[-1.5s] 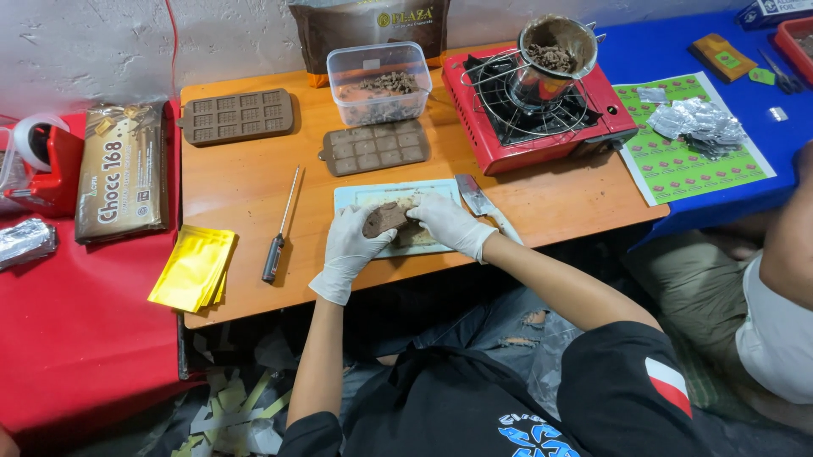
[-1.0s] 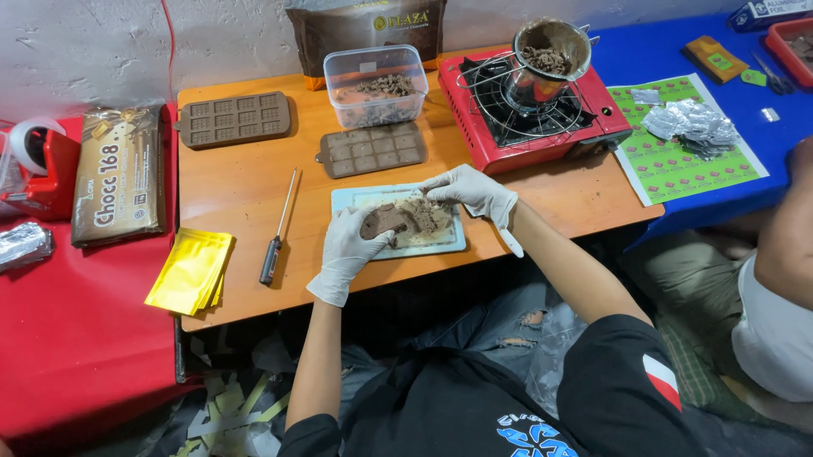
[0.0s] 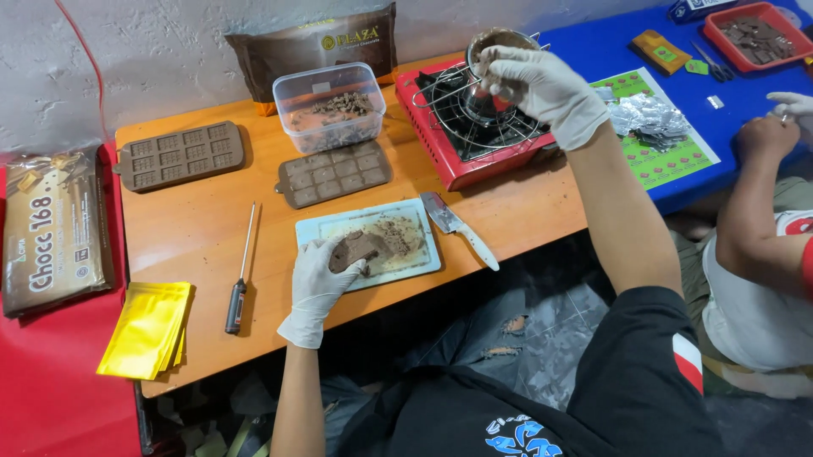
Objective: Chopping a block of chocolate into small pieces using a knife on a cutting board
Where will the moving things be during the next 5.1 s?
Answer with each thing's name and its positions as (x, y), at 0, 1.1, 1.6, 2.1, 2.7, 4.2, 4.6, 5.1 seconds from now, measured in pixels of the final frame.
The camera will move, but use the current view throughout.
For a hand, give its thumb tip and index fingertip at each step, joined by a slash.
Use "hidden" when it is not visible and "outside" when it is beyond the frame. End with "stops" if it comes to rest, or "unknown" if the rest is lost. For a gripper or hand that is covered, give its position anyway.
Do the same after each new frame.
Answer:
brown chocolate block: (356, 250) (355, 249) (354, 250) (351, 251) (338, 242) (347, 249) stops
handful of chopped chocolate: (500, 79) (509, 53) hidden hidden hidden hidden hidden hidden
handful of chopped chocolate: (399, 237) (399, 237) (399, 237) (399, 237) (382, 237) (399, 242) stops
left hand: (364, 262)/(347, 233) (364, 261)/(347, 233) (365, 262)/(348, 234) (362, 262)/(342, 240) (350, 249)/(321, 230) (358, 259)/(336, 238) stops
right hand: (492, 69)/(479, 62) (523, 50)/(499, 43) (506, 43)/(496, 35) (413, 207)/(402, 181) (353, 287)/(349, 283) (417, 237)/(404, 224) (401, 238)/(390, 218) (412, 232)/(391, 215)

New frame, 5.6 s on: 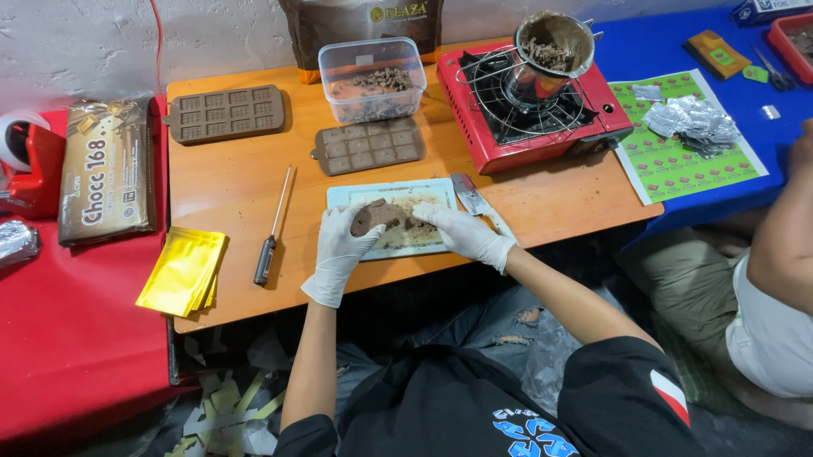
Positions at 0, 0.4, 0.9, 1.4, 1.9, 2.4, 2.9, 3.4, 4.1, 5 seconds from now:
handful of chopped chocolate: (420, 222) (425, 221) (422, 217) (427, 221) (411, 225) (424, 223) (450, 198) (550, 49) hidden hidden
right hand: (437, 225)/(412, 211) (438, 216)/(414, 201) (426, 201)/(402, 188) (446, 223)/(426, 200) (440, 237)/(409, 229) (444, 228)/(428, 222) (442, 190)/(436, 180) (550, 34)/(543, 29) (584, 18)/(574, 14) (574, 19)/(569, 6)

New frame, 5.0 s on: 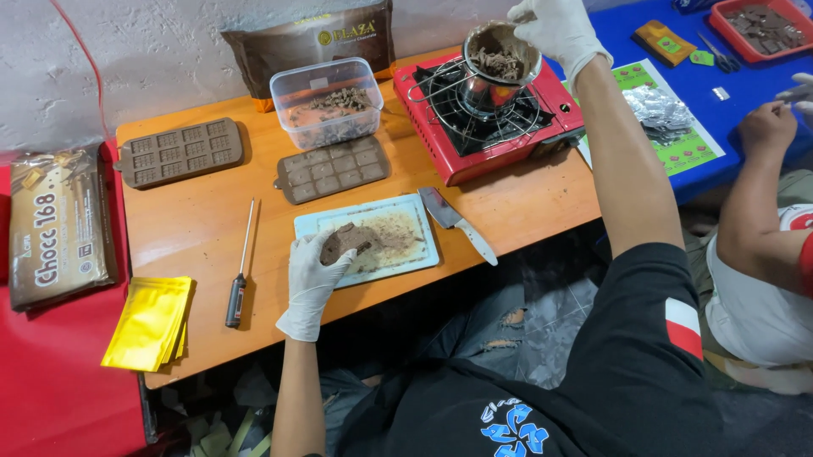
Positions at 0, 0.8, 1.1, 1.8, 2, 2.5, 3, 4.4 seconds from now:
small pile of chocolate crumbs: (394, 237) (394, 237) (394, 237) (383, 243) (384, 248) (381, 250) (393, 243) (391, 246)
right hand: (517, 29)/(511, 16) (417, 243)/(421, 236) (408, 231)/(408, 226) (390, 228)/(373, 232) (400, 239)/(390, 241) (390, 242)/(376, 245) (405, 242)/(391, 228) (416, 240)/(388, 235)

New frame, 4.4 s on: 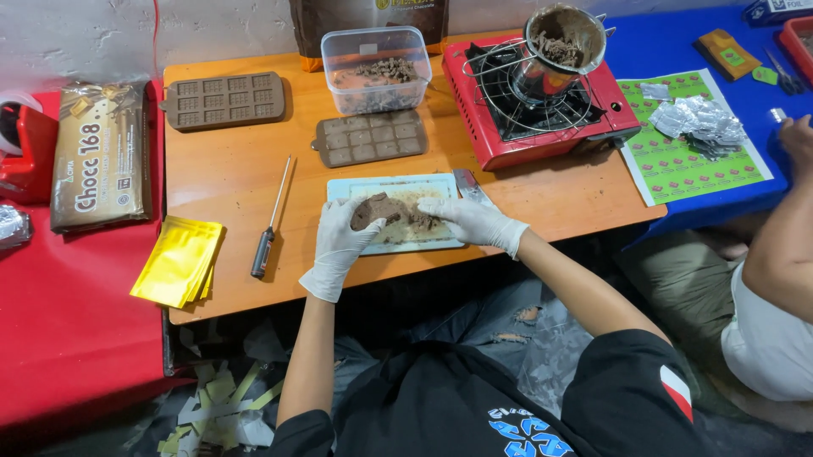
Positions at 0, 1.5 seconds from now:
right hand: (445, 219)/(419, 209) (426, 233)/(423, 232)

